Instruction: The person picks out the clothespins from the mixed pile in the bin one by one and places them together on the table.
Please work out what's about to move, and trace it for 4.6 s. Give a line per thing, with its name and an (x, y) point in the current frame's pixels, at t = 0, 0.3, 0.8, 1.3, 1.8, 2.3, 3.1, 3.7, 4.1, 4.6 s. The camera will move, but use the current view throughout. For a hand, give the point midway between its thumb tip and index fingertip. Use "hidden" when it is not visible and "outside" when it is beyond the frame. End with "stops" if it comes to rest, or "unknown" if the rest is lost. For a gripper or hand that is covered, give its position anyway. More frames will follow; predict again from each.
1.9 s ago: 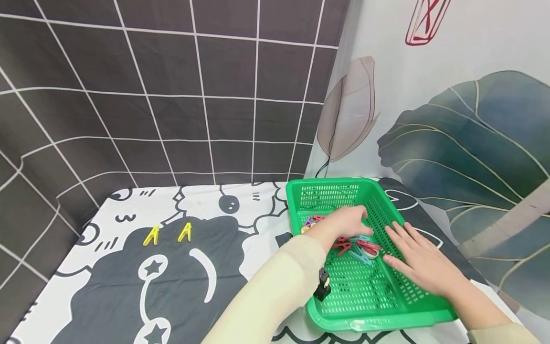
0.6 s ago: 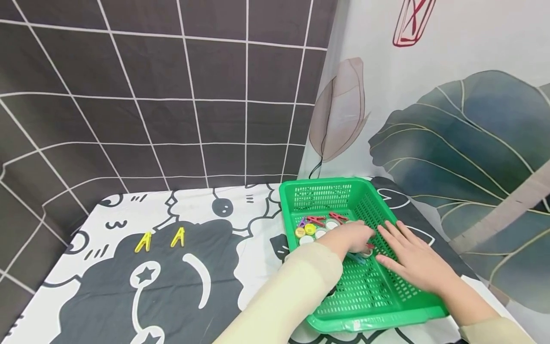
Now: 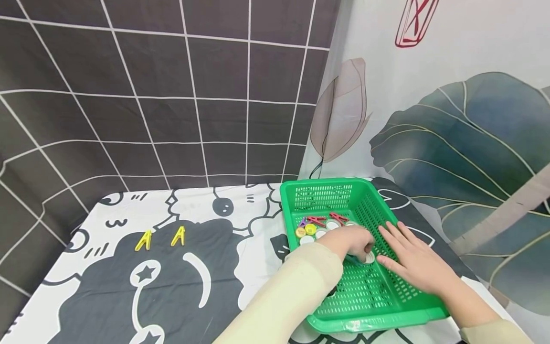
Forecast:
red clothespin: (367, 251) (367, 253) (368, 256) (366, 258) (363, 263) (361, 268) (363, 246) (378, 228) (391, 214) (375, 208)
large white bottle cap: (369, 257) (371, 259) (373, 265) (373, 265) (376, 266) stops
left hand: (371, 260) (372, 263) (374, 261) (368, 263) (374, 263) (381, 260) (375, 236) (387, 220) (399, 206) (385, 203)

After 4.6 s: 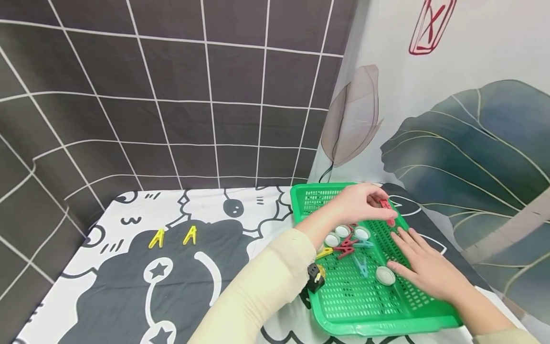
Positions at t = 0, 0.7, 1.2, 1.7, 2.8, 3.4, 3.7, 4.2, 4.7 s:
red clothespin: (388, 212) (347, 199) (317, 196) (269, 204) (230, 227) (219, 231) stops
left hand: (398, 208) (355, 196) (320, 192) (275, 201) (235, 226) (223, 230) (221, 232) (230, 220) (258, 210)

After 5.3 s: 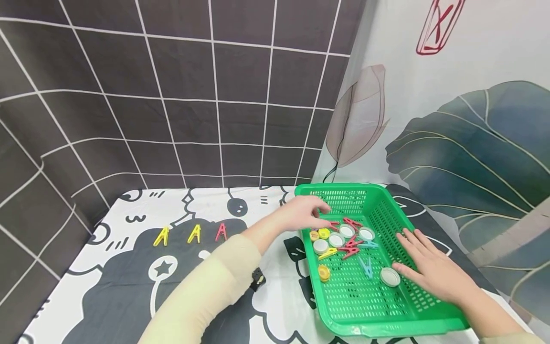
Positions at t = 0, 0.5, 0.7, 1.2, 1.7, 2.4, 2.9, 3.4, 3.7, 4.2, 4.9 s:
light blue clothespin: (367, 267) (367, 267) (367, 267) (367, 267) (368, 269) (368, 273) (367, 275) (368, 275) (372, 274) (378, 268) (382, 239)
left hand: (334, 220) (379, 247) (385, 250) (392, 261) (390, 272) (377, 276) (365, 272) (365, 276) (370, 275) (375, 272) (380, 244)

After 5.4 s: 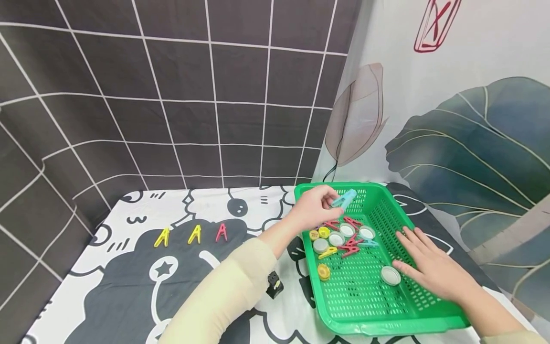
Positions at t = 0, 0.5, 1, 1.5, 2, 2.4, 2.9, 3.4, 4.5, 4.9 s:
light blue clothespin: (345, 200) (298, 198) (272, 213) (265, 222) (262, 227) (264, 228) stops
left hand: (345, 206) (300, 204) (276, 220) (269, 229) (267, 235) (269, 237) (269, 239) (265, 207) (330, 210) (356, 220)

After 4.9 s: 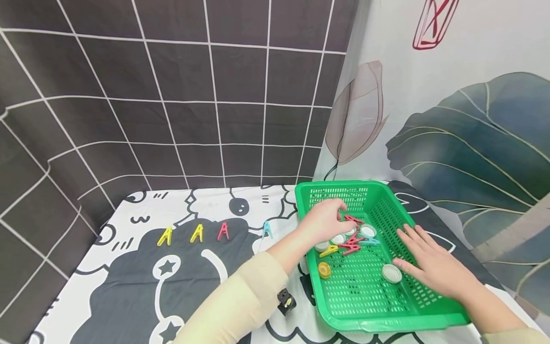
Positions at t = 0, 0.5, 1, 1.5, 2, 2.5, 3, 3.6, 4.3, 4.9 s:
red clothespin: (351, 248) hidden hidden hidden (358, 248) (359, 258) (360, 270) (365, 268) (374, 240) (354, 215)
left hand: (355, 218) (368, 236) (369, 244) (370, 250) (361, 256) (358, 264) (358, 278) (362, 273) (375, 246) (354, 222)

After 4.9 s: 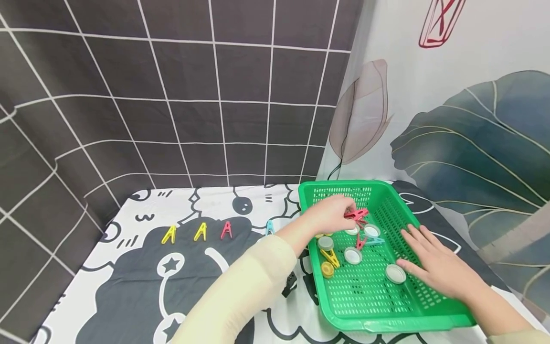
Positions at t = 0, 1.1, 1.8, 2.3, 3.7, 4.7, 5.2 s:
red clothespin: (358, 215) (277, 203) (197, 222) (164, 237) (163, 258) stops
left hand: (358, 222) (281, 209) (198, 227) (165, 245) (164, 265) (234, 221) (299, 218)

